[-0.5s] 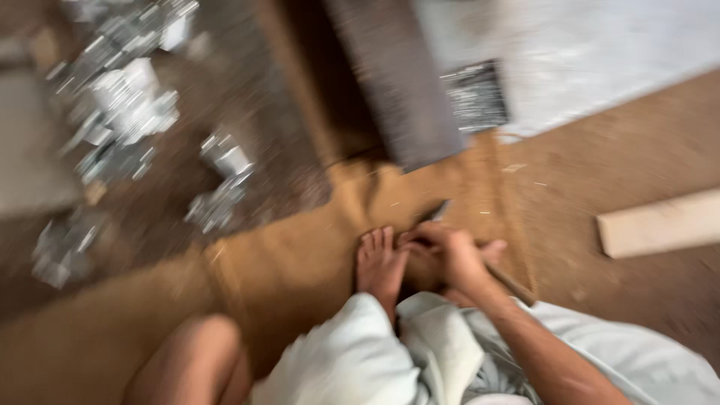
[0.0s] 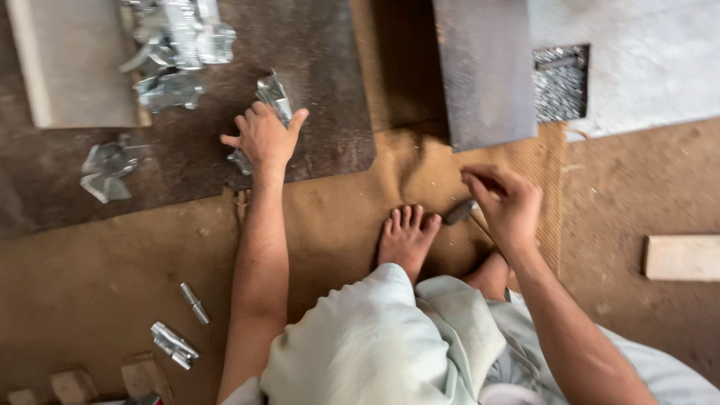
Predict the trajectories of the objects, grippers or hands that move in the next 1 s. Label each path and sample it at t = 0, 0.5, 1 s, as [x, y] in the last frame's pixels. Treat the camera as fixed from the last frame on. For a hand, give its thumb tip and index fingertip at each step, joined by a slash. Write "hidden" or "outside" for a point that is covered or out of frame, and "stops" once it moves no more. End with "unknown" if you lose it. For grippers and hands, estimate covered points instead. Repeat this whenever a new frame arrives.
shiny metal bracket: [273, 99] [340, 132] [427, 190]
left hand: [306, 107]/[263, 100] [343, 120]/[334, 95] [440, 205]/[423, 175]
right hand: [468, 179]/[468, 168] [459, 157]/[460, 147] [454, 192]/[449, 173]

